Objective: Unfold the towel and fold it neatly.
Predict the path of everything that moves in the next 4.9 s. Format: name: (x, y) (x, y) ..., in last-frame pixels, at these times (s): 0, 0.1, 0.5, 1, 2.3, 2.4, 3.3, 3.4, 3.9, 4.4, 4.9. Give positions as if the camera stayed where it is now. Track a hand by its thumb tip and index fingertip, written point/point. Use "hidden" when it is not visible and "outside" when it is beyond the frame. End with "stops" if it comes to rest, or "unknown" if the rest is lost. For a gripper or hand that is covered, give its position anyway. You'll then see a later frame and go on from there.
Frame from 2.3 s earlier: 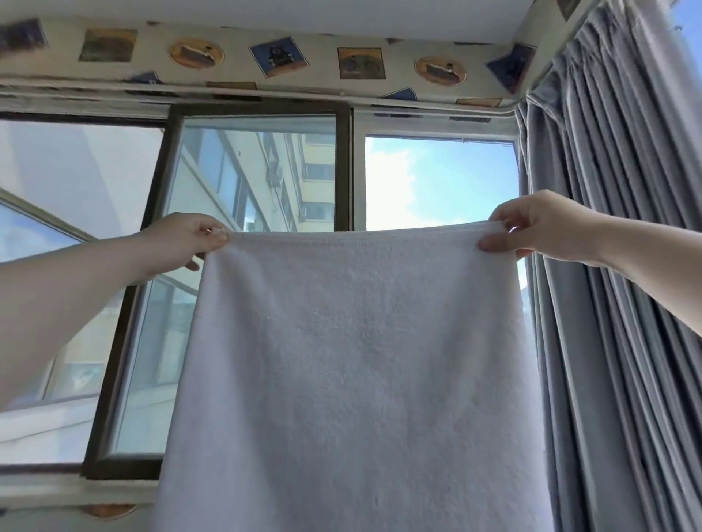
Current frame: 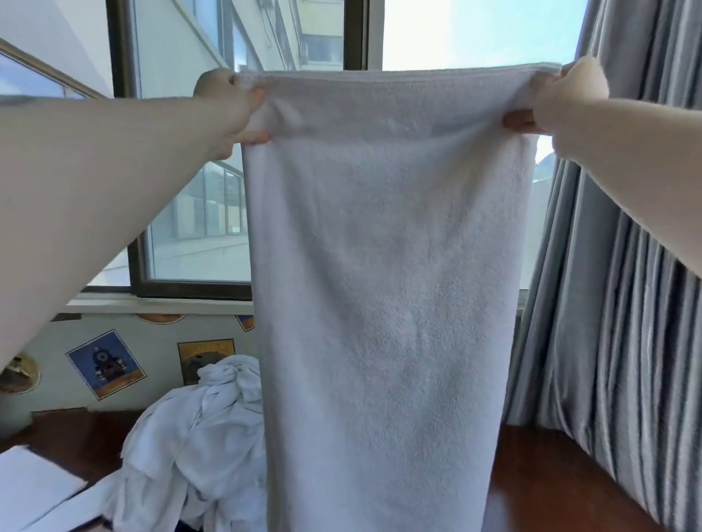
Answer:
white bath towel: (384, 318) (387, 322) (404, 338) (468, 321) outside outside outside outside outside outside outside
left hand: (259, 85)/(253, 81) (263, 96)/(261, 98) (290, 128)/(289, 135) (320, 173)/(303, 180) outside outside outside outside outside outside outside

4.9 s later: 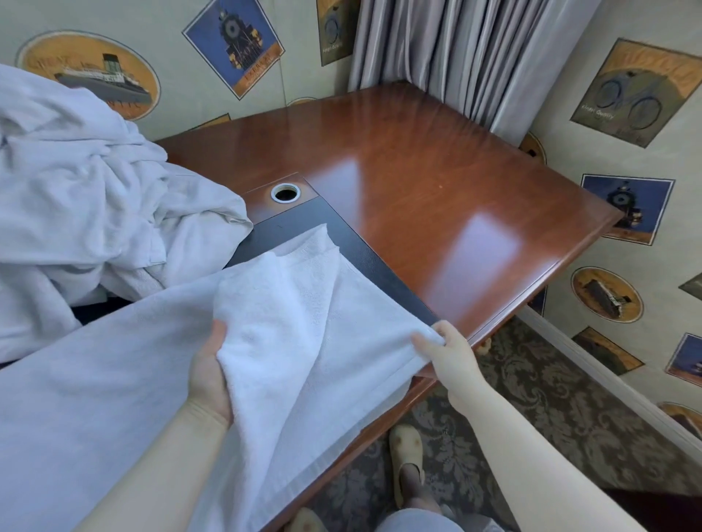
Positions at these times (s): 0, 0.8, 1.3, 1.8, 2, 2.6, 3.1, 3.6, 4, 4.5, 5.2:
white bath towel: (143, 400) (184, 389) (179, 391) (191, 384) (198, 379) (194, 380) (183, 397) (189, 430) (180, 420) (204, 340) (216, 339)
left hand: (225, 315)/(258, 317) (356, 323)/(352, 291) (318, 308)/(317, 313) (439, 396)/(445, 350) (411, 371)/(423, 359) (350, 351)/(318, 309) (342, 335)/(304, 310) (323, 332)/(282, 317) (310, 312)/(279, 286) (301, 258)/(298, 261) (298, 241)/(302, 237)
right hand: (413, 334)/(424, 346) (327, 274)/(337, 283) (427, 348)/(432, 359) (446, 359)/(447, 358) (460, 347)/(447, 356) (436, 355)/(462, 373) (361, 288)/(355, 262) (296, 257)/(284, 235) (337, 254)/(346, 238) (308, 279)/(292, 277) (327, 235)/(315, 218)

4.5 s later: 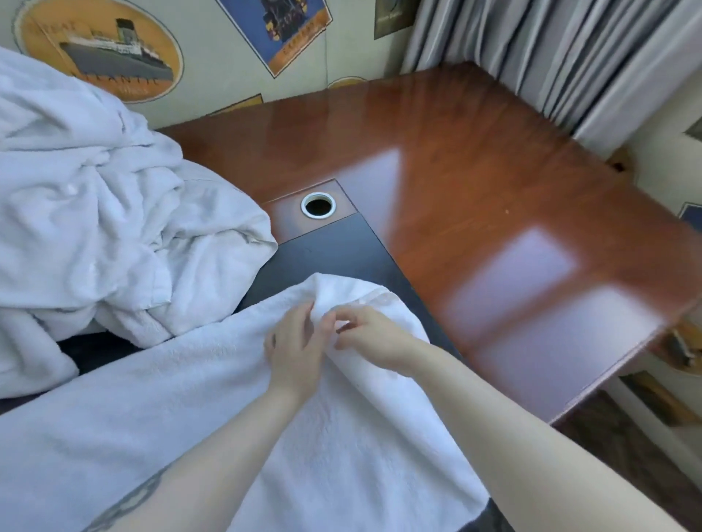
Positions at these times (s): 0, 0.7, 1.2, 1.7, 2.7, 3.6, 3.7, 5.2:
white bath towel: (203, 433) (217, 424) (220, 415) (223, 414) (220, 412) (265, 407) (271, 406) (287, 411)
left hand: (332, 315)/(327, 306) (329, 284)/(335, 279) (347, 328)/(351, 310) (360, 336)/(340, 301) (360, 335)/(333, 299) (375, 325)/(368, 285) (375, 325)/(367, 286) (385, 356)/(387, 315)
right hand: (338, 341)/(318, 340) (366, 276)/(353, 254) (376, 278)/(378, 286) (379, 262)/(355, 284) (378, 301)/(355, 289) (433, 342)/(447, 355) (453, 358)/(462, 359) (381, 447)/(412, 399)

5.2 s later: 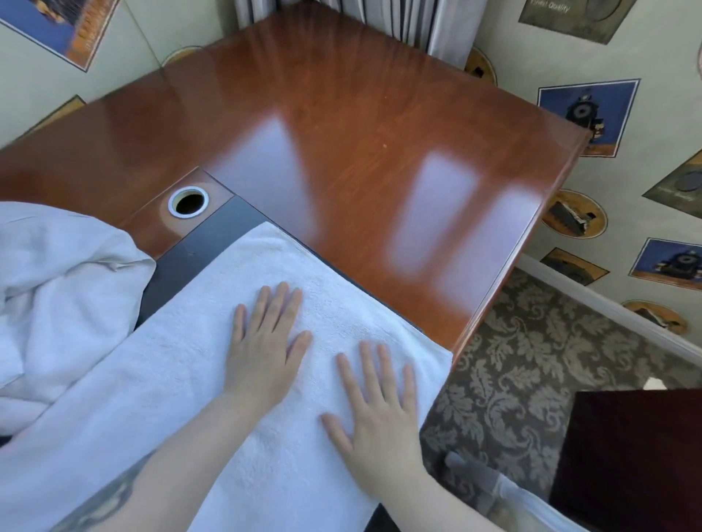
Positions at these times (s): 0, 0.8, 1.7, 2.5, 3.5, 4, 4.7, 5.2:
white bath towel: (214, 428) (218, 418) (288, 372) (228, 457) (248, 451) (260, 435) (274, 423) (259, 428)
left hand: (301, 330)/(293, 290) (270, 263)/(291, 241) (299, 134)/(318, 135) (167, 334)/(205, 328) (174, 332)/(179, 333) (177, 334)/(156, 332) (281, 310)/(277, 262) (278, 280)/(318, 252)
right hand: (325, 417)/(343, 360) (382, 371)/(401, 359) (506, 239)/(511, 245) (337, 503)/(344, 478) (362, 525)/(350, 517) (321, 530)/(332, 517) (367, 399)/(405, 346) (389, 378)/(409, 349)

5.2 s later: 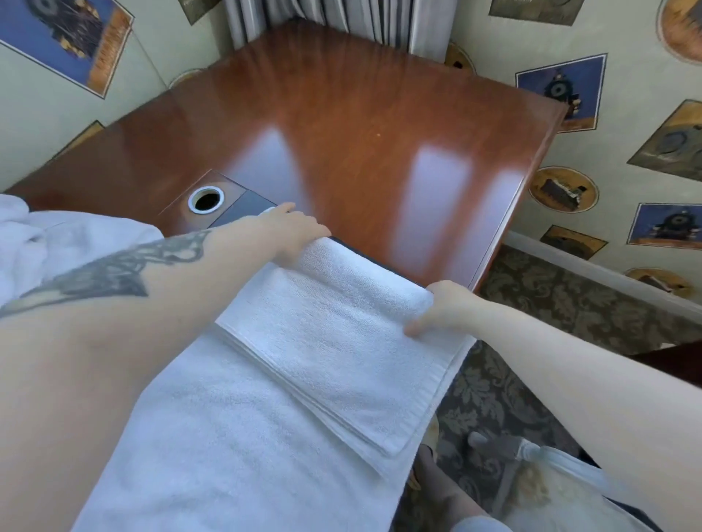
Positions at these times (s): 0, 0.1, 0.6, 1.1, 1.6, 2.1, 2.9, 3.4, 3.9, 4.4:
white bath towel: (291, 389) (288, 388) (286, 368) (262, 429) (265, 433) (263, 447) (233, 502) (242, 506) (244, 498) (248, 505)
left hand: (295, 257)/(328, 231) (284, 254)/(310, 238) (239, 222)/(267, 205) (128, 380)/(173, 352) (60, 483)/(127, 428) (237, 396)/(198, 358) (214, 510)/(183, 461) outside outside outside
right hand: (404, 331)/(420, 308) (409, 318)/(423, 299) (420, 312)/(413, 288) (326, 522)/(304, 494) outside (318, 454)/(314, 389) (295, 445)/(307, 449) (169, 424)/(115, 412) (141, 419)/(88, 407) (266, 339)/(275, 318)

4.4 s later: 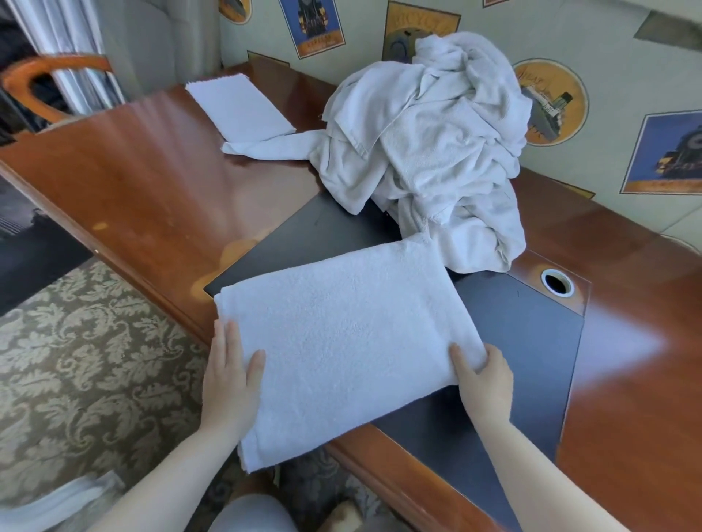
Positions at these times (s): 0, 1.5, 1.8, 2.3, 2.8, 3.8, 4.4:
white bath towel: (340, 340) (97, 118) (12, 1) outside outside outside (224, 55)
left hand: (261, 346)/(233, 312) (161, 173)/(173, 179) (86, 89)/(114, 106) (139, 20)/(150, 27) (200, 17)/(216, 23) (220, 67)/(225, 45) (233, 69)/(237, 61)
right hand: (455, 345)/(470, 352) (238, 195)/(252, 201) (184, 125)/(205, 137) (204, 55)/(232, 88) (216, 46)/(239, 60) (218, 87)/(230, 66) (289, 83)/(305, 77)

